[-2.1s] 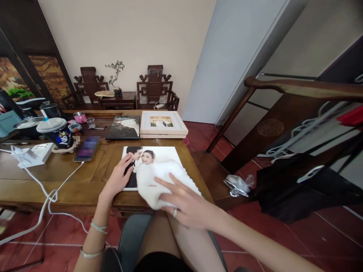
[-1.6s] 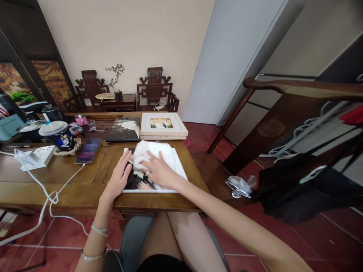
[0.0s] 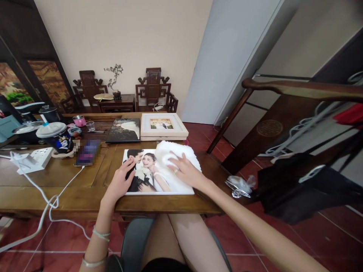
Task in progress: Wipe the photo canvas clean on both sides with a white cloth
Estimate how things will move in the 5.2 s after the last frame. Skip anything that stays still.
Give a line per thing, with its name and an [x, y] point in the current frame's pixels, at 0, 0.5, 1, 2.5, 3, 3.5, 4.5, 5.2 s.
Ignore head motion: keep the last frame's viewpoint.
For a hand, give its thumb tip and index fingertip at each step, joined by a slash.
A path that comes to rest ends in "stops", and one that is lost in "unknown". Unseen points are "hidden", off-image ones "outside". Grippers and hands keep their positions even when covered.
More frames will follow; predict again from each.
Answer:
white cloth: [177, 159] [171, 160] [169, 183] [170, 152] [175, 177] [147, 166] [139, 149] [170, 176]
left hand: [136, 170]/[137, 161] [136, 171]/[137, 161] [136, 170]/[138, 161] [137, 170]/[138, 161] [136, 171]/[139, 161] [128, 165]/[126, 151] [135, 170]/[137, 163] [134, 169]/[137, 162]
right hand: [169, 167]/[164, 166] [166, 171]/[162, 171] [168, 202]/[159, 202] [160, 159]/[155, 158] [171, 194]/[166, 193] [142, 187]/[135, 185] [130, 152]/[127, 152] [165, 192]/[158, 194]

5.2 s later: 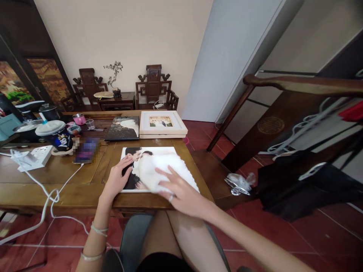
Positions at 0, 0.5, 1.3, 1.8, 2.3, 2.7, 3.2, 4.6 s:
white cloth: [167, 173] [169, 151] [164, 153] [157, 182] [168, 150] [147, 178] [166, 155] [168, 172]
left hand: [132, 167]/[135, 160] [133, 167]/[136, 159] [133, 167]/[136, 160] [132, 167]/[136, 160] [133, 166]/[135, 159] [127, 162]/[130, 153] [135, 168]/[136, 160] [127, 165]/[127, 156]
right hand: [162, 189]/[155, 191] [161, 155]/[156, 155] [157, 155]/[152, 158] [155, 202]/[146, 205] [156, 154]/[153, 156] [146, 198]/[139, 199] [157, 159]/[153, 160] [168, 187]/[162, 188]

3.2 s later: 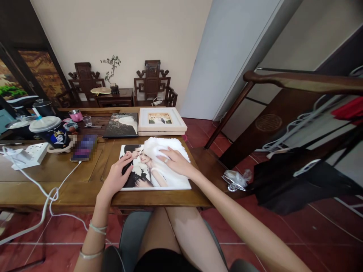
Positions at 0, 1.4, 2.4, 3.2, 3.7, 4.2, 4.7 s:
white cloth: [166, 152] [168, 169] [197, 149] [189, 156] [186, 158] [176, 154] [175, 150]
white wedding photo canvas with yellow stand: [153, 168] [153, 168] [168, 150] [158, 164] [155, 166] [151, 164] [151, 164]
left hand: [134, 165]/[135, 157] [126, 162]/[126, 153] [125, 157]/[125, 149] [125, 152]/[129, 156] [132, 148]/[132, 156] [132, 159]/[122, 155] [132, 161]/[127, 151]
right hand: [157, 156]/[152, 157] [168, 184]/[162, 185] [179, 158]/[191, 159] unknown

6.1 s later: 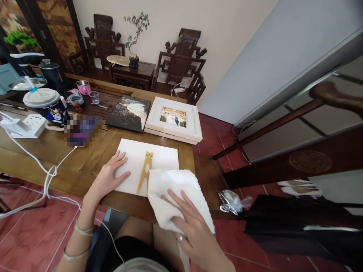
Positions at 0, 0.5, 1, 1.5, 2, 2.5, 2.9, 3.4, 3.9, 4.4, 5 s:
white cloth: [179, 199] [176, 159] [181, 185] [178, 178] [176, 159] [177, 169] [178, 189] [175, 157] [176, 191] [175, 184] [167, 161]
right hand: [182, 225]/[169, 227] [169, 171]/[161, 166] [177, 203]/[167, 200] [176, 196]/[167, 196] [176, 182]/[166, 179] [170, 182]/[165, 181] [172, 206]/[162, 204] [167, 171]/[161, 169] [172, 211]/[166, 213] [167, 207]/[157, 203] [155, 175]/[147, 168]

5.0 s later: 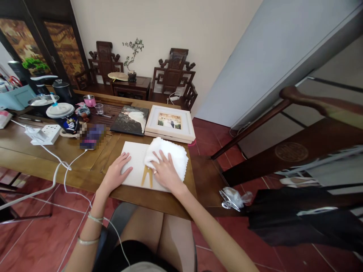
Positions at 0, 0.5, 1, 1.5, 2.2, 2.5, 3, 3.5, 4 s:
white cloth: [166, 156] [166, 166] [156, 170] [154, 151] [144, 142] [164, 144] [179, 181] [151, 166] [171, 157]
left hand: [132, 167]/[132, 158] [133, 164]/[134, 155] [131, 160]/[134, 152] [128, 158]/[132, 150] [131, 161]/[133, 153] [130, 161]/[133, 153] [133, 162]/[135, 151] stops
right hand: [157, 169]/[150, 164] [160, 181]/[155, 179] [141, 184]/[139, 183] [143, 166]/[136, 161] [133, 151]/[130, 147] [155, 148]/[152, 146] [182, 202]/[172, 203] [144, 182]/[134, 178] [166, 172]/[156, 166]

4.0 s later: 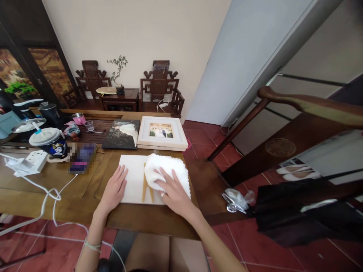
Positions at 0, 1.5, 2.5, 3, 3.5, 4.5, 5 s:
white cloth: [167, 172] [168, 175] [168, 171] [170, 180] [172, 191] [174, 190] [149, 192]
right hand: [164, 190]/[152, 184] [185, 196]/[163, 194] [179, 194]/[158, 185] [181, 203]/[161, 199] [185, 214]/[162, 212] [185, 213]/[163, 206] [145, 211]/[134, 211]

